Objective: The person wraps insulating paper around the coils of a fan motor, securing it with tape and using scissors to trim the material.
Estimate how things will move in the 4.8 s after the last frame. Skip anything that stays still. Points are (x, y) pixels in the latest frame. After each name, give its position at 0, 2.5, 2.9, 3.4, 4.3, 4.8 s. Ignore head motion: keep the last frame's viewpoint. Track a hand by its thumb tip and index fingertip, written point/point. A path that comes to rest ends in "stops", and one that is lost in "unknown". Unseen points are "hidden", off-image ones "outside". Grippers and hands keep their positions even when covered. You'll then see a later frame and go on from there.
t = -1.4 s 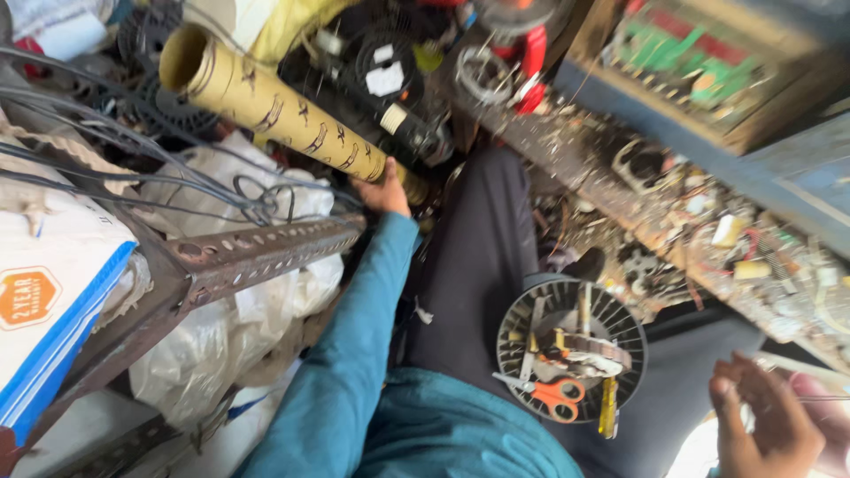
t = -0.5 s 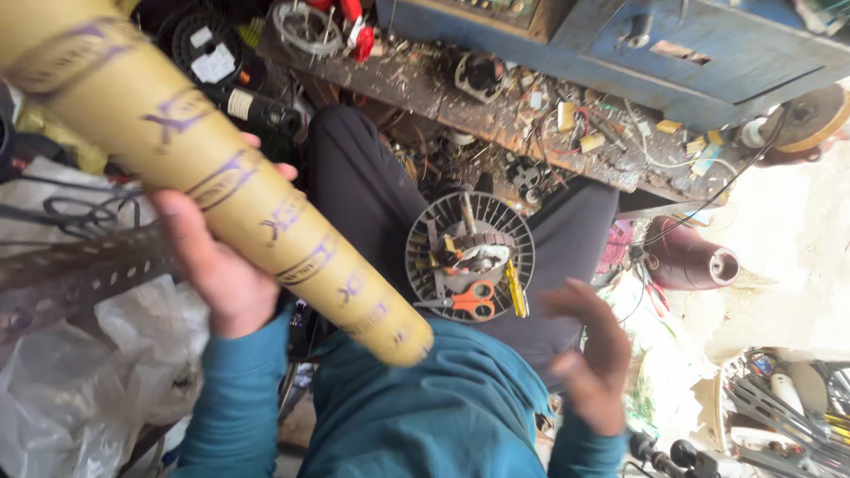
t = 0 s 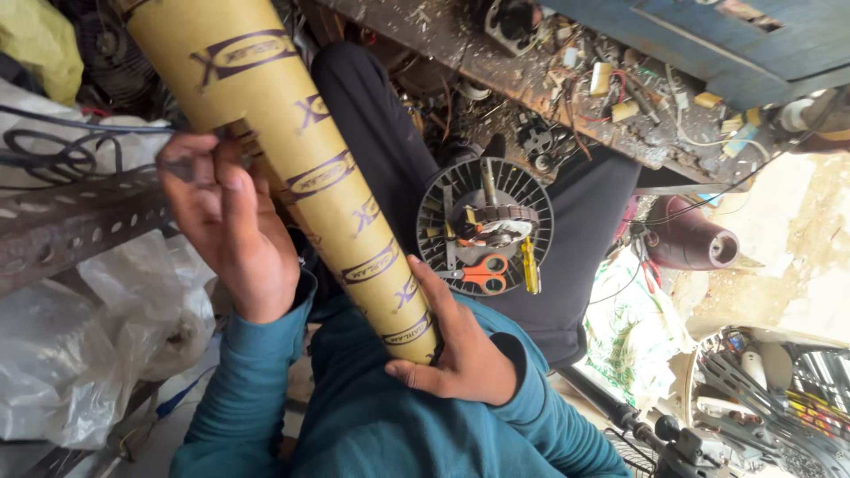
roll of yellow printed insulating paper: (305, 166) (290, 188) (280, 135) (270, 140) (417, 165) (419, 164)
left hand: (237, 170)/(215, 141) (142, 161)/(150, 146) (144, 140)/(146, 100) (215, 166)/(202, 116) (402, 207)/(402, 189) (406, 209)/(410, 196)
right hand: (391, 370)/(411, 256) (405, 346)/(420, 238) (443, 345)/(450, 246) (543, 331)/(555, 263) (665, 164)/(663, 116) (680, 165)/(676, 116)

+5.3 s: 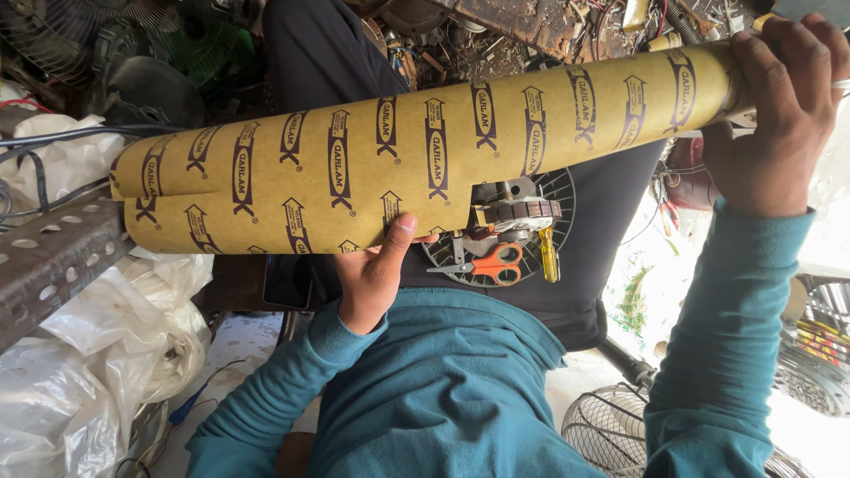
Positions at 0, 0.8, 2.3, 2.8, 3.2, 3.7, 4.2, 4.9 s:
roll of yellow printed insulating paper: (425, 155) (426, 154) (427, 161) (425, 158) (420, 161) (452, 113) (372, 113) (325, 54)
left hand: (407, 220)/(408, 202) (408, 219)/(405, 198) (413, 224)/(413, 206) (405, 228)/(405, 209) (346, 199)/(301, 141) (314, 109)/(302, 43) (180, 76)/(168, 15) (199, 161)/(181, 93)
right hand: (727, 120)/(741, 67) (729, 109)/(741, 53) (720, 117)/(739, 65) (713, 121)/(734, 69) (711, 156)/(804, 121) (801, 196)/(791, 170) (743, 141)/(733, 119) (733, 85)/(718, 60)

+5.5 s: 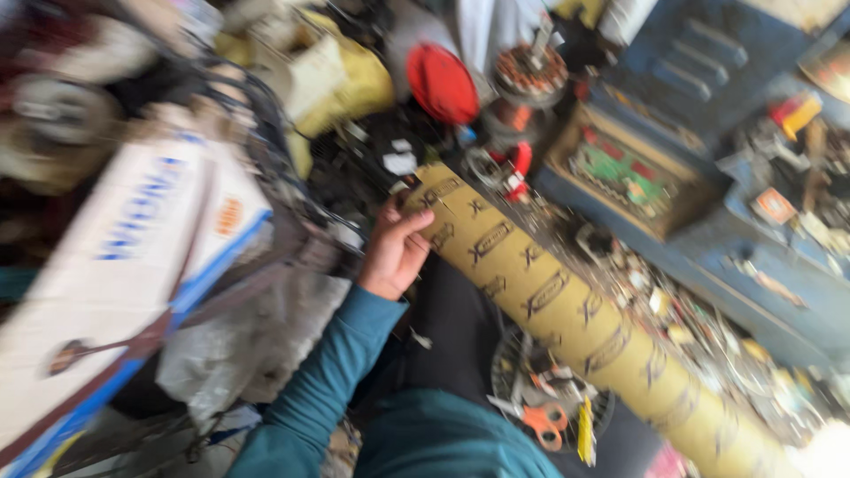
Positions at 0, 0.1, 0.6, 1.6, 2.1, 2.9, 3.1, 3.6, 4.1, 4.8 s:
roll of yellow printed insulating paper: (584, 319) (620, 339) (658, 325) (724, 366) (697, 371) (705, 374) (707, 373) (707, 370) (673, 346) (463, 258)
left hand: (425, 213)/(418, 190) (440, 216)/(434, 193) (529, 294)/(536, 265) (559, 324)/(569, 315) (570, 339)/(579, 337) (572, 340)/(576, 344) (571, 337)/(576, 339) (569, 337)/(572, 340) (559, 353)/(565, 347) (463, 412)/(467, 391)
right hand: (806, 389)/(790, 365) outside/(829, 393) (770, 440)/(753, 393) (764, 404)/(781, 394) (785, 425)/(800, 416) (794, 436)/(815, 431) (791, 432)/(815, 427) (796, 430)/(819, 423) (775, 400)/(790, 386) (544, 256)/(546, 223)

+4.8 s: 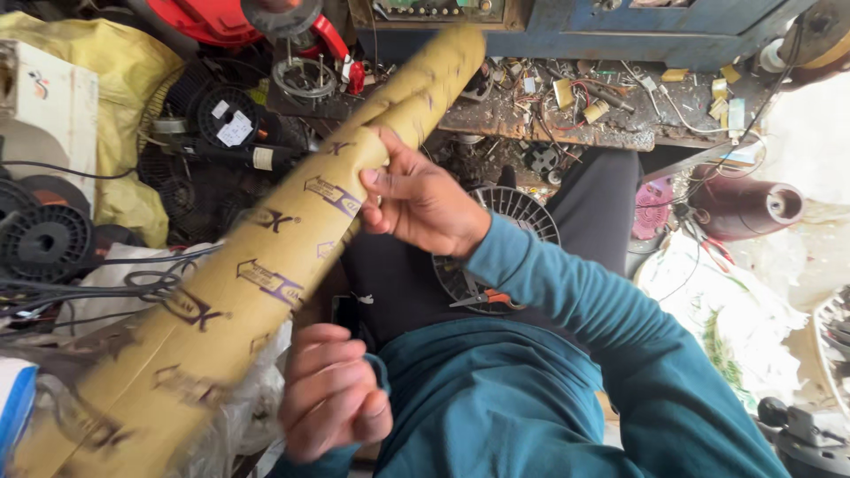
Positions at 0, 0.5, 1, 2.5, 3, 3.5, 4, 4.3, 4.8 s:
roll of yellow printed insulating paper: (286, 239) (243, 207) (221, 312) (361, 182) (355, 187) (364, 191) (362, 192) (358, 193) (354, 195)
left hand: (376, 394)/(356, 385) (236, 427)/(153, 400) (334, 279)/(274, 277) (411, 235)/(427, 220) (405, 236)/(418, 224) (416, 249)/(428, 236) stops
right hand: (365, 173)/(347, 130) (312, 235)/(274, 189) (368, 255)/(359, 226) (448, 264)/(482, 198) (454, 250)/(481, 201) (465, 274)/(481, 192) (469, 271)/(476, 189) (471, 268)/(481, 177) (467, 270)/(482, 181)

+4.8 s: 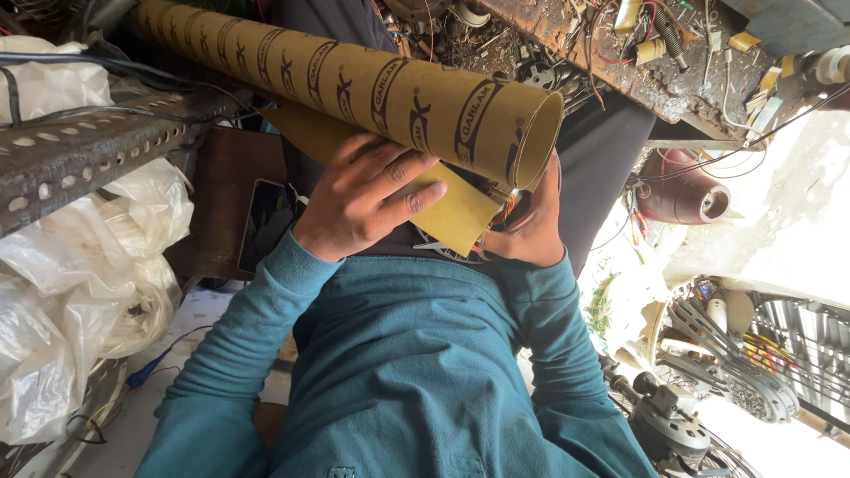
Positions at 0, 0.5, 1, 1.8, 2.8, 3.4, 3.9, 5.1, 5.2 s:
roll of yellow printed insulating paper: (352, 85) (352, 89) (360, 92) (372, 85) (379, 75) (381, 76) stops
fan motor stator with shaft: (509, 210) (507, 211) (497, 214) (463, 187) (452, 189) stops
left hand: (421, 197)/(439, 186) (423, 198)/(441, 187) (431, 208)/(439, 194) (438, 211)/(430, 193) (436, 183)/(423, 174) (438, 175)/(424, 175) stops
right hand: (466, 235)/(527, 128) (464, 233)/(517, 134) (460, 226)/(518, 124) (473, 237)/(505, 149) (474, 239)/(496, 158) stops

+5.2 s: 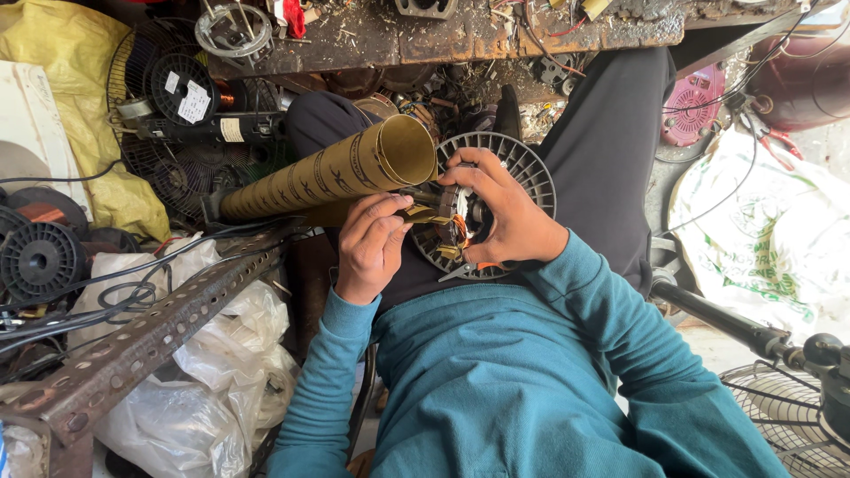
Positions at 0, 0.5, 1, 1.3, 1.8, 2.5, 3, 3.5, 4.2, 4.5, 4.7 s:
roll of yellow printed insulating paper: (335, 173) (337, 171) (334, 172) (334, 173) (334, 173) (337, 173) (340, 172) (328, 182) (311, 195) (327, 200) (334, 216)
fan motor stator with shaft: (456, 215) (455, 214) (451, 216) (447, 219) (442, 221) (452, 219) (456, 219) (406, 226) (331, 260) stops
left hand: (410, 217)/(397, 223) (410, 216)/(399, 222) (409, 218)/(398, 224) (409, 219)/(398, 224) (410, 221)/(399, 226) (412, 219)/(401, 224) (408, 221)/(396, 227) (391, 232)/(382, 244) (376, 251)/(369, 256) (418, 265)/(411, 270) (430, 272)/(425, 271)
right hand: (467, 256)/(445, 181) (468, 258)/(444, 180) (468, 256)/(444, 182) (469, 254)/(445, 184) (469, 256)/(445, 184) (468, 258)/(446, 184) (469, 260)/(447, 185) (469, 239)/(464, 180) (448, 252)/(470, 184) (469, 262)/(474, 218) (450, 262)/(452, 215)

